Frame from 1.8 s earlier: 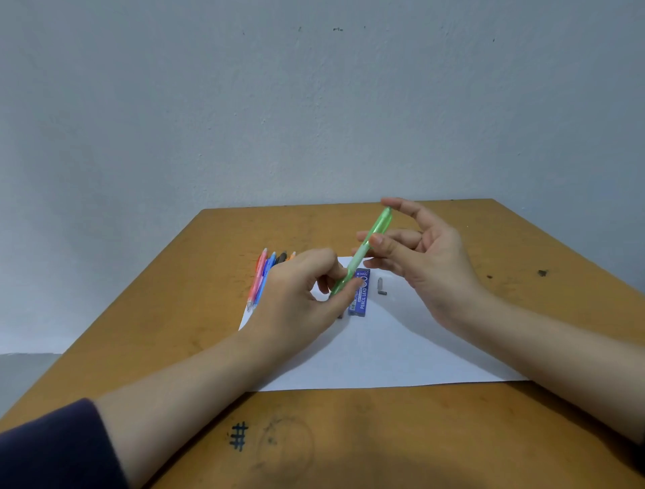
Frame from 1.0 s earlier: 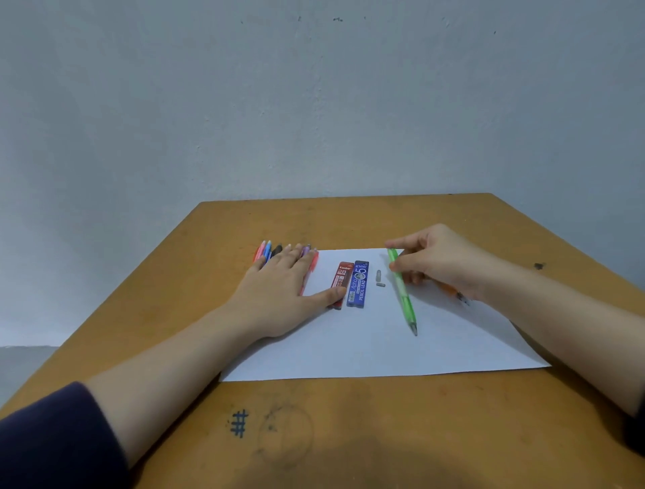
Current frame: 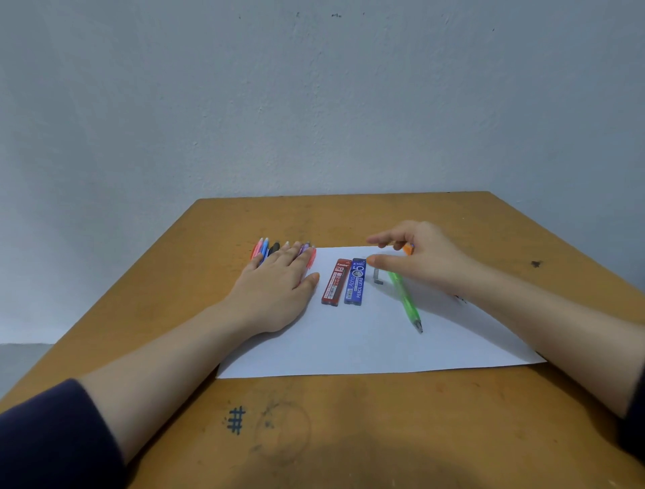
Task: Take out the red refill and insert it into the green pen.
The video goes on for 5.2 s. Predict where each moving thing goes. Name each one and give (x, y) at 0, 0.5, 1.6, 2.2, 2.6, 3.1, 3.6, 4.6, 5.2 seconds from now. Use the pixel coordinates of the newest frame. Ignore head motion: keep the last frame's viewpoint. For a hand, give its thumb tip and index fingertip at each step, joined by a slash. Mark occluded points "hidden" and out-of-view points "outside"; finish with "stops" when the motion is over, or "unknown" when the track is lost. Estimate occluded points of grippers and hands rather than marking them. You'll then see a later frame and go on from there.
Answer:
red lead refill case: (336, 281) (335, 280) (334, 244) (335, 239) (337, 241) (346, 238) (384, 216) (367, 230) (360, 236)
left hand: (317, 269)/(314, 239) (314, 272)/(313, 237) (337, 254)/(335, 225) (325, 249)/(330, 222) (325, 253)/(330, 225) (342, 255)/(342, 230) (345, 246)/(354, 253) (296, 229)/(363, 273) (295, 230)/(359, 275)
right hand: (364, 255)/(361, 237) (319, 303)/(340, 265) (363, 225)/(364, 219) (366, 248)/(360, 219) (374, 236)/(361, 215) (361, 245)/(355, 224) (374, 216)/(375, 192) (378, 224)/(358, 180) (384, 226)/(351, 198)

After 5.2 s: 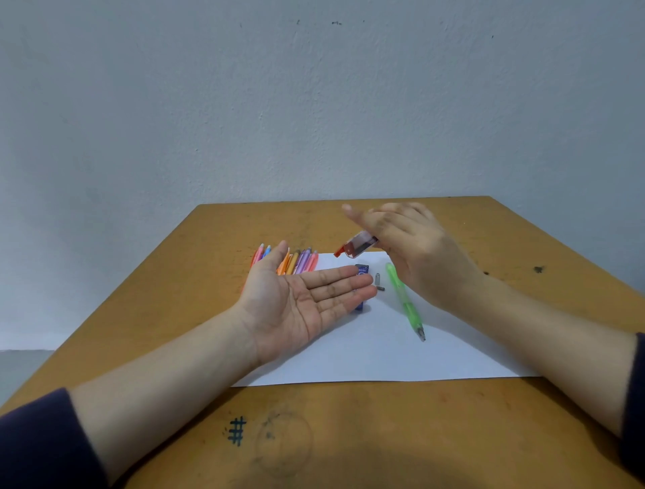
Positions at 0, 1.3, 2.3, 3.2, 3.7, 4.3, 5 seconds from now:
red lead refill case: (362, 242) (357, 254) (358, 247) (358, 247) (361, 245) (367, 235) (377, 234)
thin pencil lead: hidden hidden hidden (343, 267) (343, 265) (329, 255) (305, 232)
left hand: (296, 237)/(361, 282) (296, 238)/(363, 286) (294, 239)/(361, 284) (308, 243)/(361, 282) (341, 274)/(354, 279) (325, 260)/(331, 263) (299, 234)/(299, 230)
right hand: (386, 232)/(352, 205) (382, 234)/(350, 230) (382, 231)/(348, 210) (380, 232)/(351, 202) (381, 232)/(354, 200) (382, 231)/(359, 203) (380, 240)/(355, 210)

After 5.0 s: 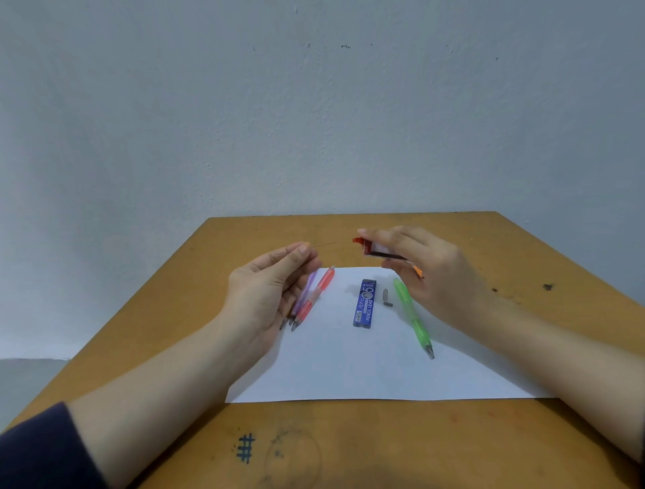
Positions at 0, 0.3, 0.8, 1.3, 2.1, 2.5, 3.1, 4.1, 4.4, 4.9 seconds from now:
green mechanical pencil: (412, 317) (412, 317) (412, 317) (412, 317) hidden hidden hidden (419, 305) (393, 269) (387, 253)
red lead refill case: (385, 250) (388, 248) (394, 250) (390, 254) (344, 299) stops
thin pencil lead: (314, 248) (317, 244) (316, 260) (313, 256) (300, 240) (302, 239) (302, 240) (313, 248) (329, 247) (337, 256)
left hand: (309, 250)/(308, 245) (303, 246)/(304, 241) (313, 247)/(319, 228) (309, 247)/(317, 235) (302, 245)/(307, 233) (303, 246)/(310, 235) (305, 246)/(312, 236) (314, 252)/(316, 233) (323, 260)/(327, 249) (328, 264)/(330, 252)
right hand: (387, 256)/(364, 227) (386, 255)/(370, 221) (389, 248)/(377, 217) (390, 249)/(383, 213) (336, 286)/(328, 257) (331, 297)/(330, 277) (340, 319)/(325, 295) (406, 296)/(394, 265) (398, 273)/(375, 251) (405, 252)/(380, 238)

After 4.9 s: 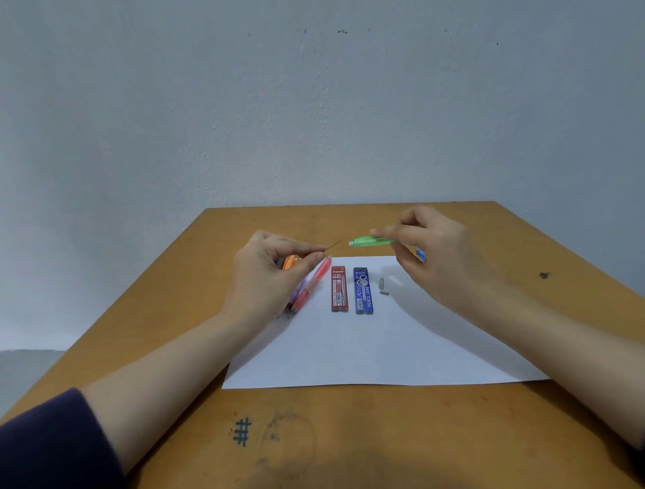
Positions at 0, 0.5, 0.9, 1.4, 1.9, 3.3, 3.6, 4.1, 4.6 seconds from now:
green mechanical pencil: (383, 241) (380, 242) (375, 243) (377, 242) (370, 246) (329, 273) (324, 240) (311, 266) (313, 267)
thin pencil lead: (334, 245) (337, 253) (338, 256) (337, 255) (334, 258) (309, 216) hidden hidden hidden
left hand: (324, 253)/(326, 240) (329, 261)/(332, 249) (331, 261)/(337, 248) (330, 260)/(336, 244) (331, 261)/(333, 245) (320, 242)/(324, 233) (325, 243)/(331, 228) (334, 263)/(339, 244) (336, 265)/(341, 245)
right hand: (401, 240)/(377, 227) (398, 239)/(373, 228) (399, 241)/(371, 229) (400, 233)/(371, 226) (394, 240)/(365, 232) (347, 275)/(337, 244) (389, 254)/(358, 241) (387, 276)/(389, 274) (385, 290)/(388, 294)

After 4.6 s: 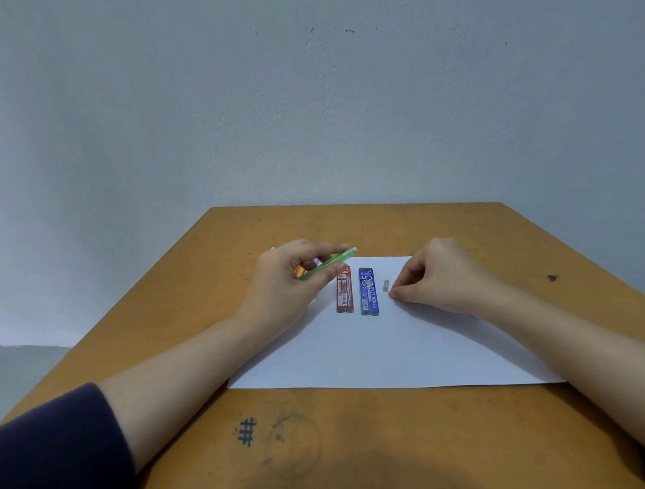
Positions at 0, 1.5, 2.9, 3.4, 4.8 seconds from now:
small dark pencil eraser: (392, 295) (372, 250) stops
small clear pencil cap: (386, 285) (386, 285) (386, 285) (382, 278) (389, 260)
left hand: (342, 265)/(347, 245) (357, 269)/(363, 248) (360, 260)/(362, 232) (357, 262)/(359, 233) (360, 265)/(360, 242)
right hand: (390, 290)/(394, 295) (375, 257)/(366, 247) (400, 266)/(380, 250) (381, 275)/(372, 271) (402, 262)/(372, 261)

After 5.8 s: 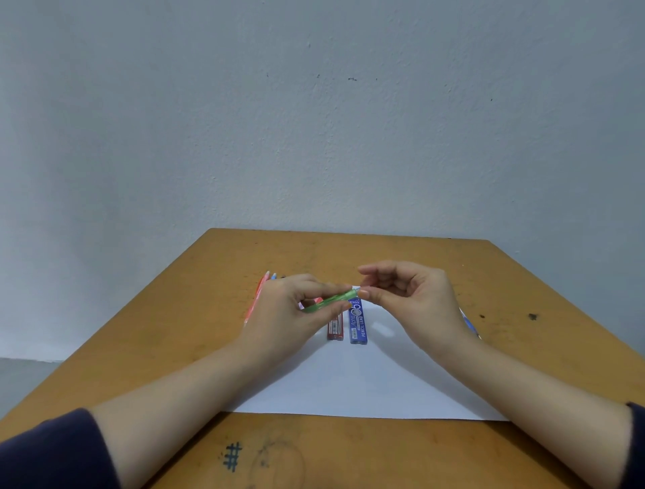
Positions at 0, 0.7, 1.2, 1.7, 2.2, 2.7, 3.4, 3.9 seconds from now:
green mechanical pencil: (321, 305) (321, 306) (321, 303) (364, 296) (408, 303) (410, 303) (410, 303) (394, 298)
small clear pencil cap: (361, 290) (358, 295) (354, 291) (393, 266) (440, 263) (442, 263) (442, 263) (422, 259)
left hand: (351, 302)/(356, 279) (349, 304)/(352, 278) (348, 305)/(349, 289) (349, 316)/(357, 300) (353, 297)/(386, 359) (351, 289)/(393, 360) (346, 286)/(391, 362) (361, 302)/(390, 354)
right hand: (358, 294)/(359, 272) (357, 298)/(356, 292) (356, 294)/(353, 287) (394, 254)/(379, 253) (432, 253)/(441, 280) (430, 260)/(443, 281) (432, 260)/(444, 280) (418, 249)/(415, 270)

